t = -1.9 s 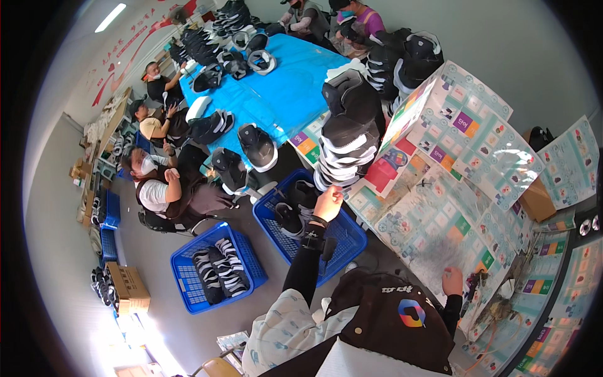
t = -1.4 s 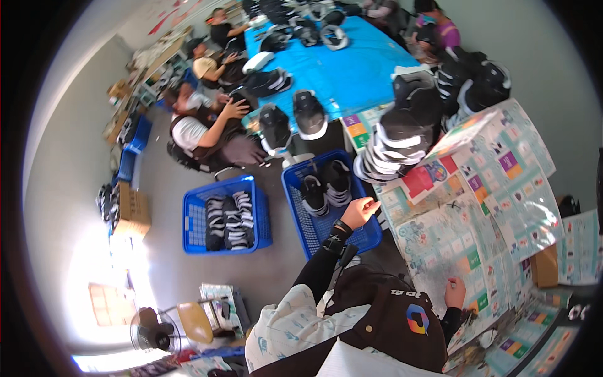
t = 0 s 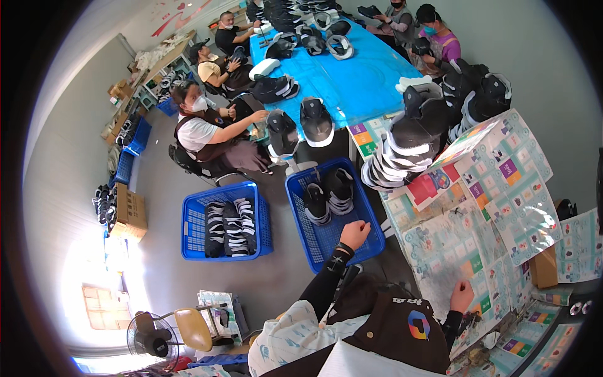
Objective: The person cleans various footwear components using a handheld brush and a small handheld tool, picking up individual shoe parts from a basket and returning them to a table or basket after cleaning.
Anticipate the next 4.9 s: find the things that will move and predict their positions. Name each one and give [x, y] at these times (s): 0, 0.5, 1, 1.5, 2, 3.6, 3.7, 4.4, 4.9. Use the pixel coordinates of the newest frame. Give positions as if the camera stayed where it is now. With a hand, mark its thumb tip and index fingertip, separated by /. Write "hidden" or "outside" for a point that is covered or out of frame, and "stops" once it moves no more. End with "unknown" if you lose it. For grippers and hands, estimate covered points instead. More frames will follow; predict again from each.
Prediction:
left hand: [369, 221]/[363, 228] [351, 217]/[346, 224] [345, 220]/[340, 227] [350, 231]/[347, 231] [372, 243]/[371, 237] [408, 219]/[400, 213] [408, 216]/[400, 208] [448, 112]/[444, 94] [440, 121]/[435, 101]
right hand: [461, 278]/[461, 285] [450, 272]/[451, 280] [444, 258]/[448, 266] [442, 245]/[445, 250] [436, 222]/[415, 259] [472, 236]/[463, 261] [468, 237]/[460, 263] [487, 282]/[474, 296] [478, 268]/[474, 279]

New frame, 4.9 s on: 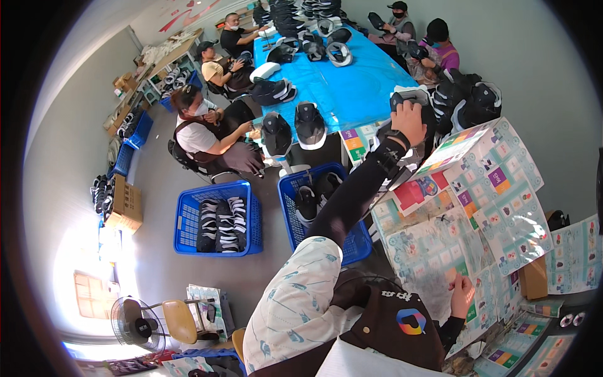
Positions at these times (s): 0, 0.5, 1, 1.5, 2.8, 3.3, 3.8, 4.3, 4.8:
black shoe upper with grey lining: [414, 110] [414, 111] [438, 85] [399, 200] [395, 242] [391, 244] [391, 244] [391, 245] [398, 247]
left hand: [423, 125]/[419, 106] [422, 114]/[418, 100] [441, 100]/[436, 89] [402, 207]/[395, 193] [389, 233]/[390, 218] [376, 230]/[377, 207] [353, 228]/[338, 199] [387, 235]/[386, 224] [394, 232]/[393, 223]
right hand: [459, 272]/[456, 283] [461, 279]/[457, 290] [457, 289]/[458, 287] [401, 269]/[387, 228] [419, 233]/[426, 223] [417, 236]/[423, 228] [418, 239]/[425, 230] [418, 239]/[425, 231] [425, 238]/[430, 232]

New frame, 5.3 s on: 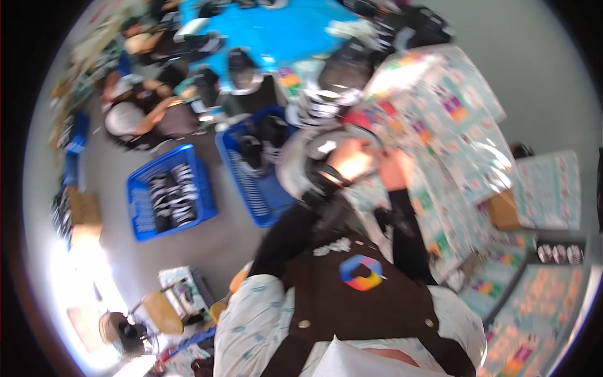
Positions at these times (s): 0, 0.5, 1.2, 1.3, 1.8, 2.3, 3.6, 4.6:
black shoe upper with grey lining: [327, 162] [340, 171] [327, 186] [329, 186] [337, 188] [336, 188] [337, 184] [381, 155]
left hand: [371, 155]/[373, 143] [333, 146]/[304, 120] [321, 157]/[321, 153] [324, 157]/[324, 153] [332, 154]/[330, 155] [321, 151]/[323, 152] [331, 145]/[326, 146] [295, 153]/[292, 143]
right hand: [379, 149]/[385, 154] [370, 155]/[377, 160] [355, 168]/[358, 163] [357, 170]/[360, 164] [362, 174]/[367, 167] [368, 171]/[368, 170] [368, 161]/[362, 162] [403, 151]/[411, 144]

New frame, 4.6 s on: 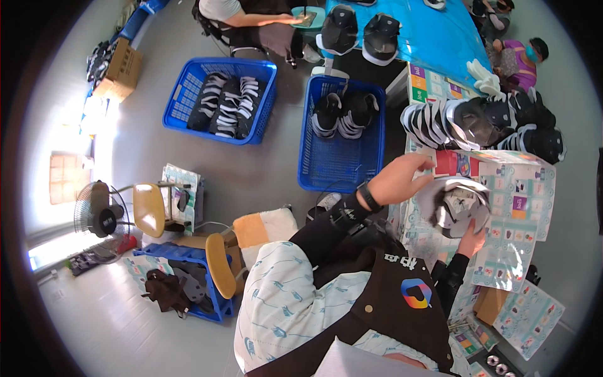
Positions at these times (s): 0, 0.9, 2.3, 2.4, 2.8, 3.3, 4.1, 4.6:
black shoe upper with grey lining: [456, 207] [479, 195] hidden hidden hidden hidden hidden hidden
left hand: [431, 177]/[431, 163] [335, 186]/[335, 181] [317, 232]/[313, 226] [310, 225]/[307, 219] [279, 181]/[279, 180] [243, 172]/[242, 174] [250, 166]/[249, 169] [276, 201]/[273, 201]
right hand: [474, 219]/[482, 218] [466, 215]/[468, 204] unknown

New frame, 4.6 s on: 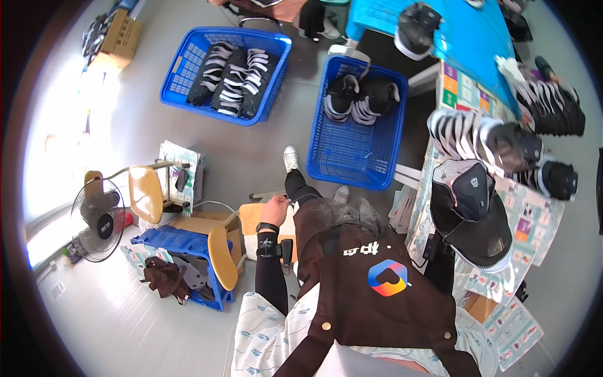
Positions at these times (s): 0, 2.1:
left hand: [288, 198]/[284, 197] [435, 279]/[435, 272]

